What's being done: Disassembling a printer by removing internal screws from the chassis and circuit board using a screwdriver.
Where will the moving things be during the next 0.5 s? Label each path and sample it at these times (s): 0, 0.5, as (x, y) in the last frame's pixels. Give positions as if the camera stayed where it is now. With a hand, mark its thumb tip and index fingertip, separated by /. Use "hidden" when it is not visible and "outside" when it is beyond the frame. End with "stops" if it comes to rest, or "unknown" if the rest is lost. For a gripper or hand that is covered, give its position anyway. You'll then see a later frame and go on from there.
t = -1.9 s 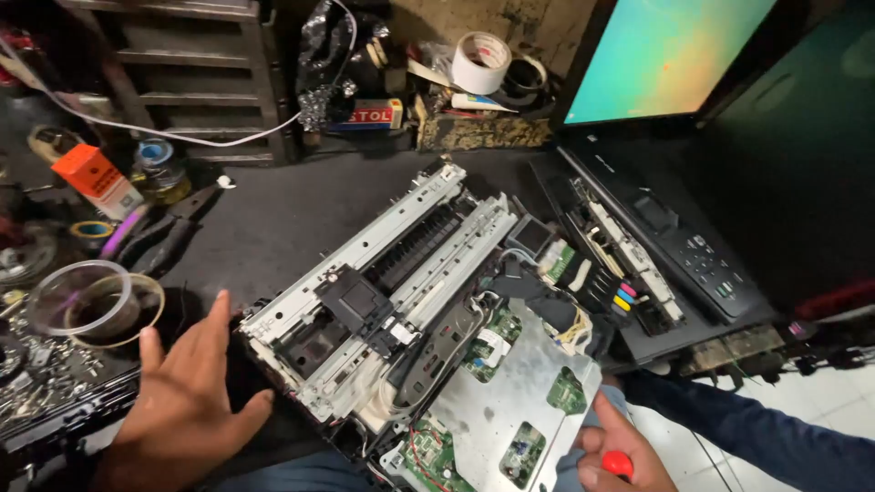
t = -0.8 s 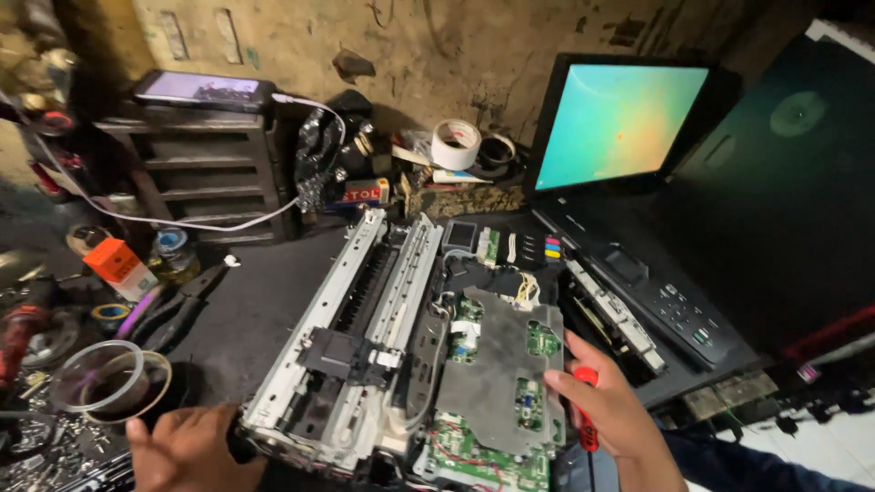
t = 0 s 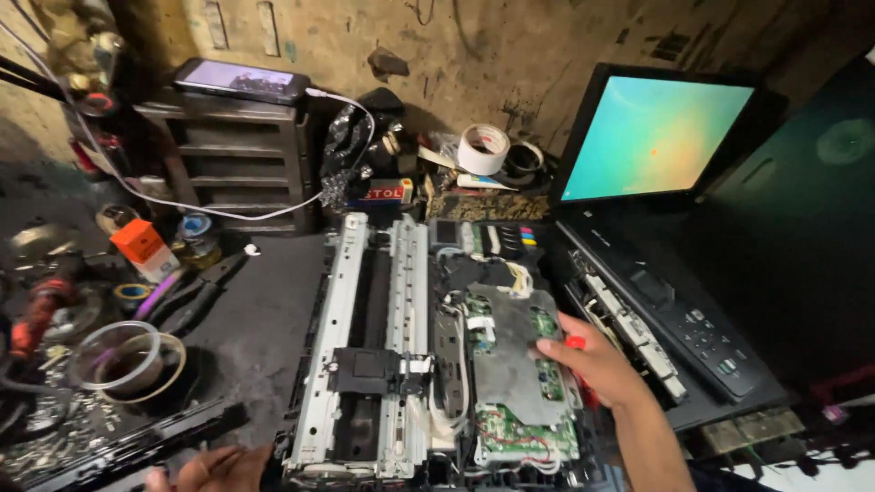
red-handled screwdriver: (587, 387) (607, 387)
right hand: (536, 343)/(547, 311) (567, 329)/(562, 306)

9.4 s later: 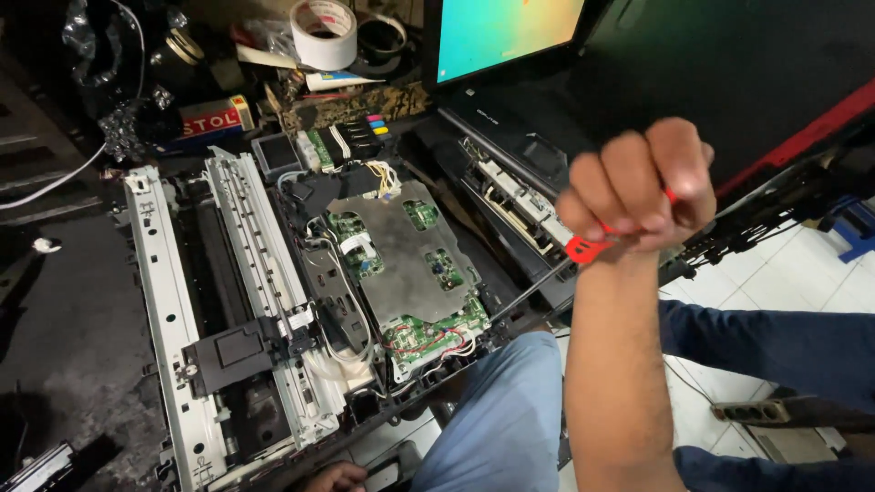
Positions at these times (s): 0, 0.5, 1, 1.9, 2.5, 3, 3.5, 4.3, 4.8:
red-handled screwdriver: (585, 247) (580, 237) (570, 272) (575, 255) (578, 227) (584, 225) (613, 260) (580, 240) (590, 239)
right hand: (683, 173)/(679, 195) (705, 143)/(647, 146) (703, 160)/(646, 202) (702, 144)/(647, 175) (674, 102)/(613, 146) (675, 105)/(618, 149) (727, 185)/(663, 155) (632, 181)/(607, 168) (625, 180)/(620, 187)

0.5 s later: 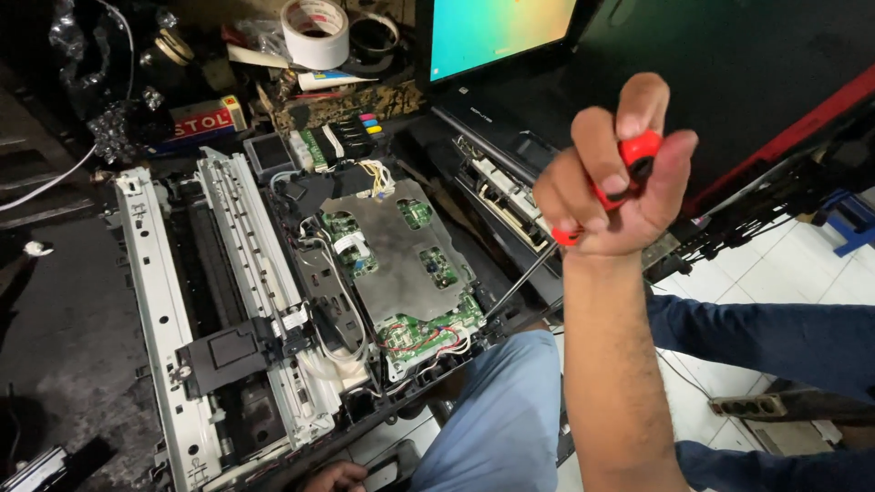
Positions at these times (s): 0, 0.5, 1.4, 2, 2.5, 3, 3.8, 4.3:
red-handled screwdriver: (567, 234) (556, 268) (562, 252) (566, 223) (572, 222) (600, 256) (571, 237) (579, 236)
left hand: (366, 490)/(367, 472) (367, 488)/(366, 476) (366, 486)/(369, 477) (368, 491)/(371, 476) (483, 418)/(489, 401) (516, 318)/(514, 295) (502, 304)/(514, 301) (616, 259)/(581, 174)
right hand: (689, 138)/(632, 142) (686, 155)/(629, 197) (685, 139)/(631, 171) (659, 98)/(599, 142) (659, 100)/(603, 146) (709, 180)/(648, 151) (617, 177)/(593, 164) (611, 176)/(607, 183)

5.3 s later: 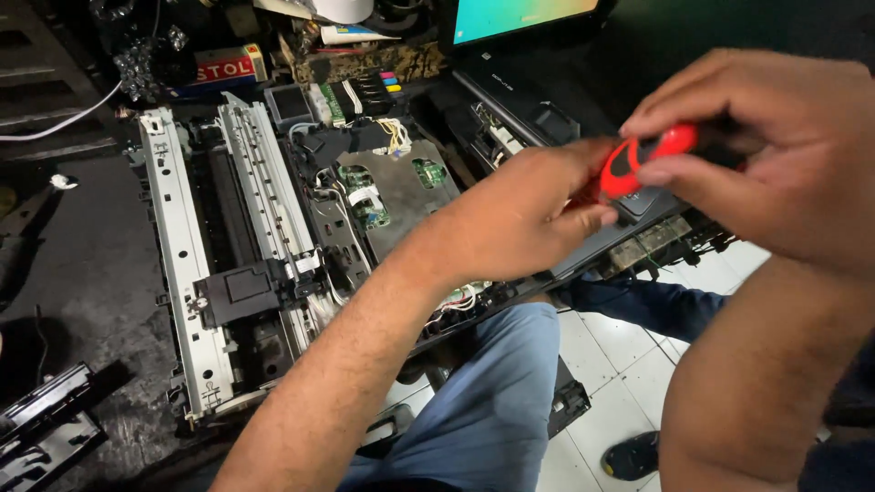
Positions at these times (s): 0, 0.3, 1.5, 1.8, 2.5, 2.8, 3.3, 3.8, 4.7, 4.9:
red-handled screwdriver: (610, 180) (598, 169) (603, 171) (600, 190) (582, 188) (643, 180) (582, 164) (564, 164) (568, 149) (568, 147)
left hand: (617, 218)/(628, 182) (614, 210)/(601, 182) (613, 196)/(608, 211) (626, 219)/(611, 208) (591, 216)/(567, 228) (539, 249)/(548, 237) (517, 235)/(512, 238) (509, 238)/(497, 238) (529, 217)/(516, 215) (532, 215)/(516, 215)
right hand: (628, 160)/(632, 122) (599, 153)/(638, 104) (620, 167)/(632, 129) (597, 172)/(656, 156) (583, 145)/(622, 130) (712, 96)/(744, 63) (688, 60)/(647, 79) (659, 71)/(641, 68) (692, 53)/(607, 27) (640, 59)/(635, 54)

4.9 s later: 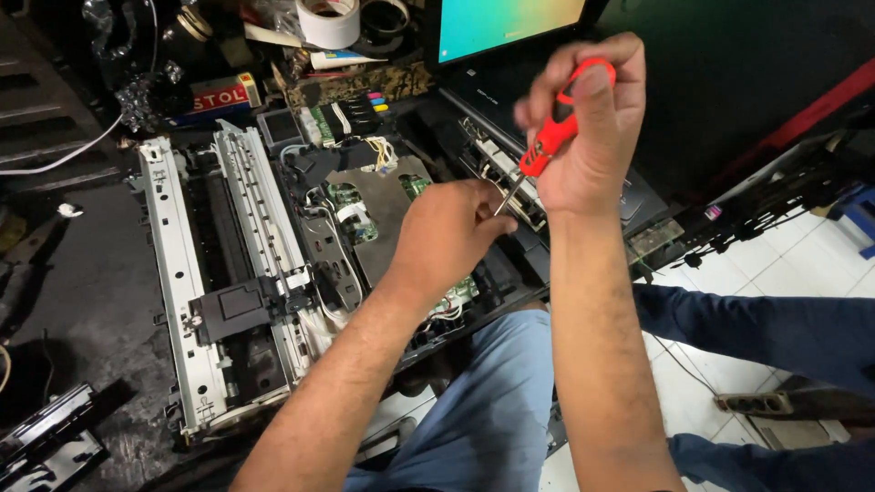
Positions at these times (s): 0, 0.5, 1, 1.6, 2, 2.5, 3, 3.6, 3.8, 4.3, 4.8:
red-handled screwdriver: (536, 159) (539, 166) (537, 166) (546, 180) (538, 187) (557, 191) (594, 199) (559, 196) stops
left hand: (512, 225)/(496, 226) (514, 232)/(486, 228) (516, 235)/(480, 227) (507, 247)/(476, 239) (492, 249)/(479, 247) (457, 250)/(485, 226) (451, 252)/(463, 256) (450, 260)/(467, 260) (453, 263)/(474, 254) stops
right hand: (586, 76)/(587, 70) (575, 84)/(593, 66) (567, 90)/(594, 67) (583, 110)/(594, 99) (610, 145)/(607, 77) (659, 132)/(622, 103) (720, 139)/(685, 110) (676, 138)/(621, 116) (681, 139)/(627, 119) (688, 140)/(633, 124) (681, 136)/(625, 120)

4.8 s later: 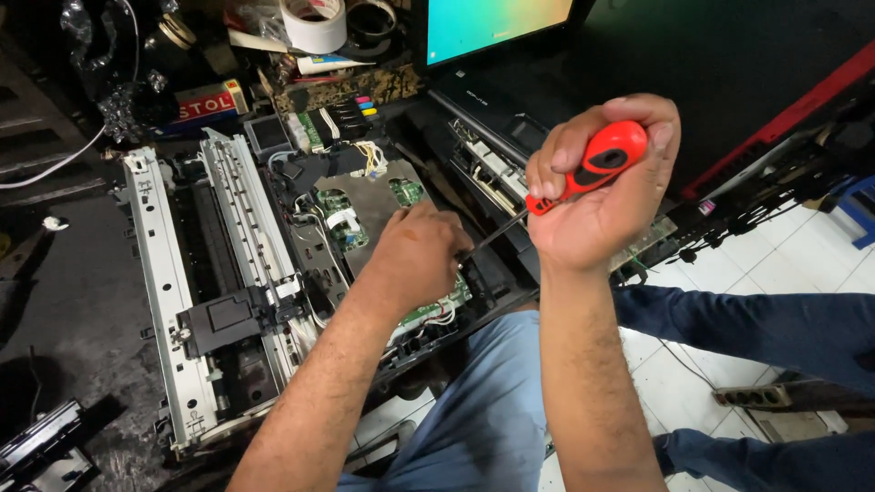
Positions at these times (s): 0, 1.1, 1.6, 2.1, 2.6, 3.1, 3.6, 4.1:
red-handled screwdriver: (543, 201) (524, 211) (567, 217) (557, 217) (550, 212) (533, 204) (523, 198) (530, 207)
left hand: (446, 263)/(469, 254) (438, 261)/(457, 262) (453, 268)/(456, 264) (453, 279)/(426, 263) (446, 270)/(430, 263) (449, 264)/(429, 246) (449, 265)/(466, 250) (441, 266)/(468, 253)
right hand: (664, 134)/(609, 119) (612, 170)/(562, 148) (707, 152)/(635, 152) (690, 156)/(620, 154) (683, 151)/(612, 148) (635, 136)/(556, 142) (614, 131)/(570, 115) (619, 168)/(600, 138)

